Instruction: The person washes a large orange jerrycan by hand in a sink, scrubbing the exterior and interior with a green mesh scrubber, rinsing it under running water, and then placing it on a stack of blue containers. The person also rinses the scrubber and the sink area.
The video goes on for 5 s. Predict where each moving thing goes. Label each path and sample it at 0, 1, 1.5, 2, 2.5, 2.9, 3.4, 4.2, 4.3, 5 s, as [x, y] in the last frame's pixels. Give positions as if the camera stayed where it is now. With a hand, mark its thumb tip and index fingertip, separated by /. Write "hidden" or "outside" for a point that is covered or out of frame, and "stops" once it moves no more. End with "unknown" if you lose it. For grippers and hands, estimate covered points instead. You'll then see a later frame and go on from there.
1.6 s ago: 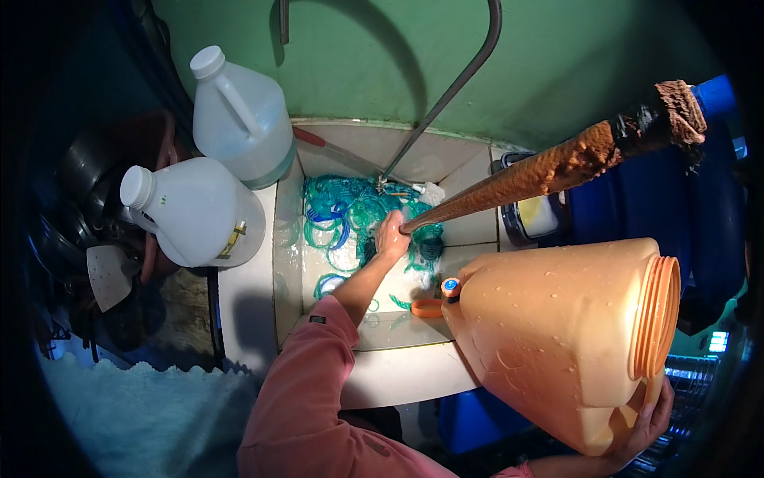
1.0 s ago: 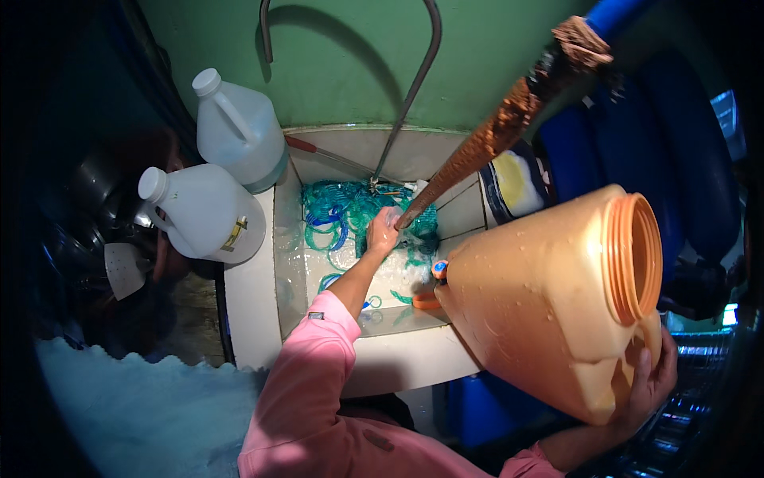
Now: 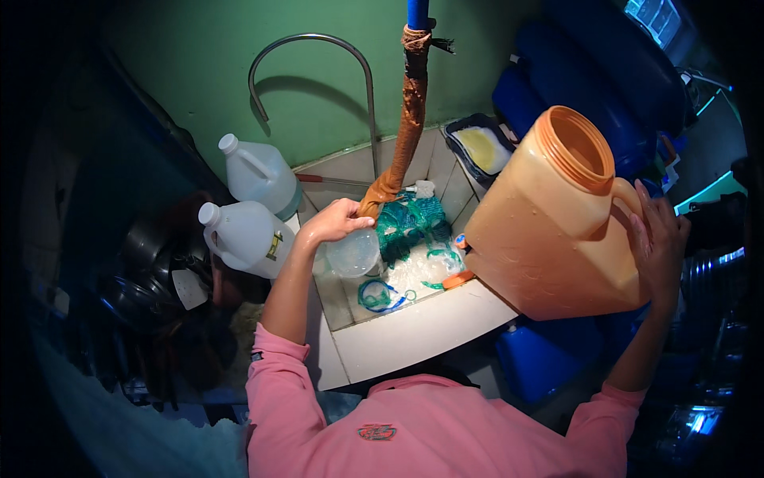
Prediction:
large orange jerrycan: [555, 233] [565, 235] [565, 235] [556, 235] [554, 230] [552, 229] [545, 225] [565, 234] [561, 231] [568, 246]
clear plastic inner lid: [353, 252] [358, 260] [362, 237] [571, 132] [588, 159] [583, 154] [569, 160] [591, 161] stops
orange screw cap: [457, 280] [457, 280] [457, 280] [457, 280] [457, 280] [457, 280] [457, 280] [457, 280] [457, 280] [402, 225]
cloth-wrapped water hose: [409, 129] [394, 131] [412, 115] stops
left hand: [375, 223]/[369, 224] [370, 262]/[362, 252] [369, 231]/[369, 220] [593, 182]/[578, 163] [606, 206]/[610, 183] [594, 196]/[593, 173] [572, 210]/[569, 182] [439, 254]/[434, 246] [433, 280]/[429, 271] [413, 241]/[413, 235]
right hand: [636, 217]/[637, 183] [364, 204]/[365, 206] [422, 236]/[436, 189] [614, 218]/[637, 194] [606, 225]/[633, 195] [609, 222]/[636, 199] [607, 224]/[634, 198] [627, 222]/[631, 202] [631, 226]/[637, 203] [647, 249]/[658, 218]

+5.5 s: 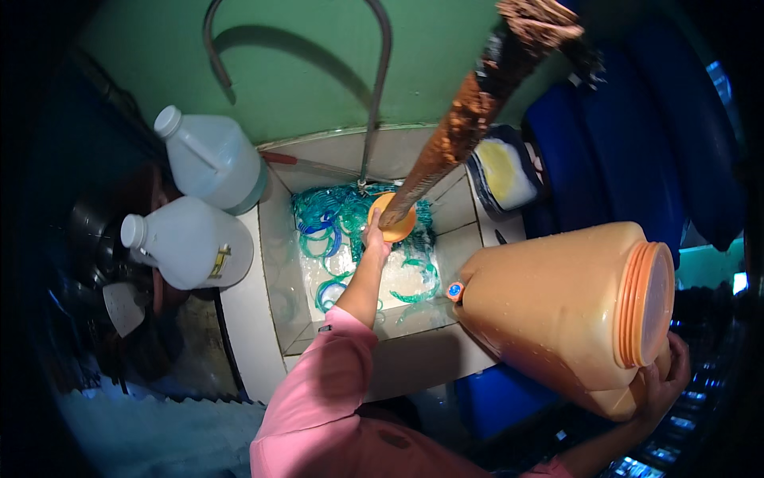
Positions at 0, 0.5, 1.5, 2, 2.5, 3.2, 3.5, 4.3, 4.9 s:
large orange jerrycan: [563, 313] [564, 319] [567, 323] [602, 354] [591, 340] [592, 357] [610, 378] hidden hidden
orange screw cap: [393, 216] [386, 235] [365, 256] [540, 177] [577, 226] [581, 228] hidden hidden hidden
left hand: [374, 209]/[378, 212] [367, 222]/[381, 221] [353, 244]/[348, 237] [561, 170]/[540, 199] [647, 325]/[658, 252] [573, 349]/[634, 310] [599, 380]/[666, 286] [634, 341]/[653, 188] [408, 322]/[395, 294]
right hand: [647, 363]/[667, 334] [657, 355]/[671, 334] [649, 350]/[663, 326] [642, 350]/[659, 329] [630, 340]/[642, 319] [632, 357]/[648, 320] [649, 380]/[672, 342] unknown

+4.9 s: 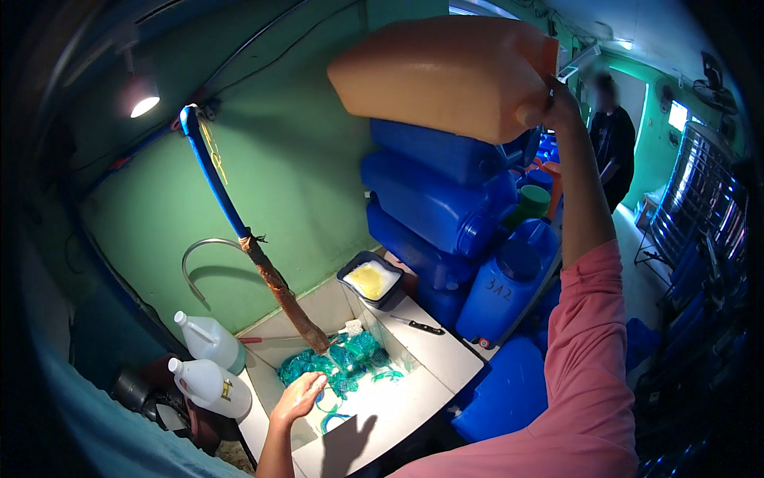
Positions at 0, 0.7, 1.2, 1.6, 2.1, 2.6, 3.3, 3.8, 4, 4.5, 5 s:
large orange jerrycan: [444, 78] [465, 79] [451, 80] [437, 87] [449, 76] [449, 76] [449, 75] [440, 75] [442, 76] [425, 77] [432, 77]
blue jerrycan marked 3A2: [507, 284] [507, 284] [507, 284] [507, 284] [507, 284] [521, 288] [660, 107] [567, 43] [534, 16] outside [428, 11]
left hand: [326, 379]/[323, 374] [510, 176]/[508, 154] [502, 170]/[499, 168] [500, 175]/[495, 155] [498, 179]/[500, 150] [494, 142]/[505, 112] [500, 92]/[499, 81] [503, 93]/[504, 84] [507, 95]/[503, 83] [509, 102]/[504, 85] [518, 109]/[517, 87]
right hand: [541, 69]/[529, 67] [543, 85]/[534, 84] [522, 72]/[514, 74] [516, 64]/[496, 79] [536, 117]/[539, 119] [555, 264]/[548, 250] [734, 153]/[729, 148] [665, 82]/[656, 70] [626, 47]/[621, 38] outside [524, 2]/[516, 11]

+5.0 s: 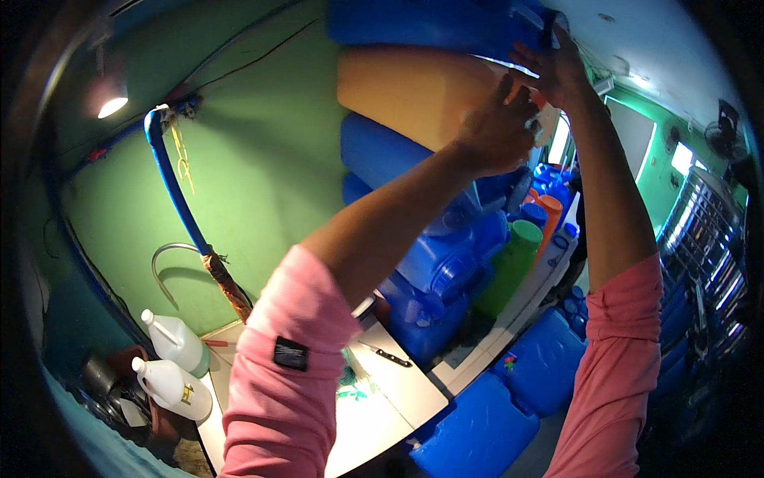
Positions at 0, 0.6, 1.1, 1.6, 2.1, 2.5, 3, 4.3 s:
bunch of green and blue mesh-like plastic strips: [350, 376] [350, 376] [350, 376] [350, 376] [350, 376] [350, 376] [350, 376] [267, 379]
left hand: [522, 148]/[525, 122] [351, 436]/[346, 422] outside/[292, 453] outside/[317, 445] outside/[318, 445] outside/[311, 447] outside/[316, 449] [295, 413]/[280, 405]
right hand: [549, 25]/[538, 34] [456, 420]/[444, 415] outside [383, 474]/[384, 474] [380, 463]/[381, 466] outside outside [311, 381]/[313, 369]

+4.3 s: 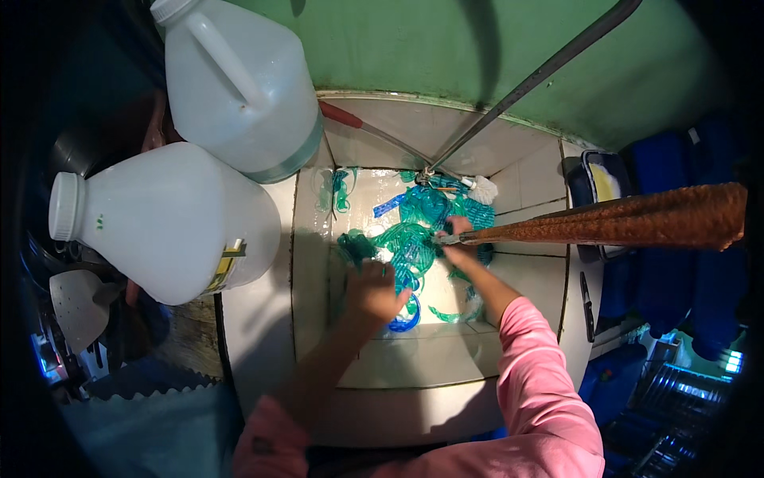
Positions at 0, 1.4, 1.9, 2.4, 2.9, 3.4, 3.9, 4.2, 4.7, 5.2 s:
bunch of green and blue mesh-like plastic strips: [412, 237] [415, 289] [406, 294] [408, 295] [405, 295] [406, 293] [407, 293] [406, 294] [410, 289] [405, 295]
left hand: [407, 294]/[388, 268] [425, 255]/[417, 235] [412, 278]/[412, 258] [411, 276]/[406, 255] [403, 289]/[404, 263] [410, 283]/[408, 261] [409, 288]/[408, 265] [401, 302]/[406, 286] [394, 296]/[397, 261] [379, 302]/[382, 268]
right hand: [435, 234]/[446, 219] [443, 245]/[451, 229] [414, 271]/[412, 250] [416, 278]/[413, 253] [417, 277]/[411, 251] [416, 273]/[411, 247] [423, 267]/[429, 268] [420, 277]/[420, 264] [463, 222]/[474, 216] [441, 252]/[446, 233]

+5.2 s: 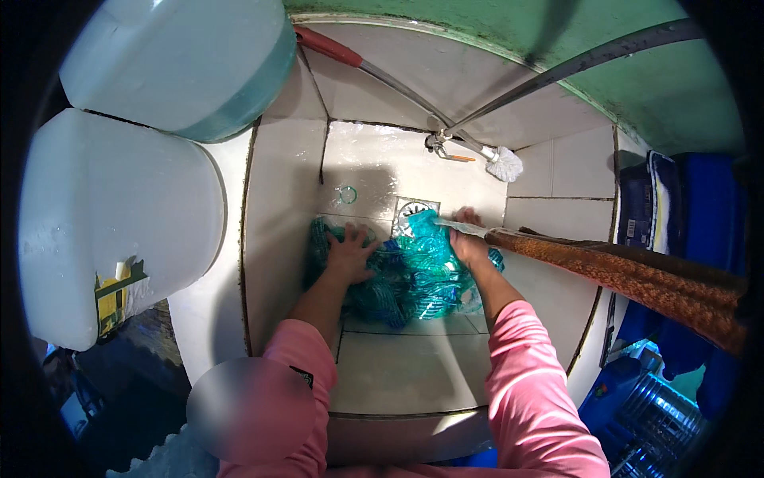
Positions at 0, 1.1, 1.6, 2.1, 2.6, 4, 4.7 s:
bunch of green and blue mesh-like plastic strips: [400, 272] [396, 274] [399, 283] [407, 282] [431, 273] [399, 379] [375, 336]
left hand: [369, 282]/[377, 242] [365, 260]/[367, 219] [386, 306]/[357, 257] [421, 308]/[386, 261] [445, 298]/[437, 231] [386, 377]/[402, 355] [370, 336]/[374, 322]
right hand: [446, 229]/[454, 208] [425, 264]/[433, 235] [408, 271]/[410, 256] [405, 272]/[430, 267] [422, 266]/[428, 244] [387, 371]/[409, 363] [393, 330]/[406, 325]

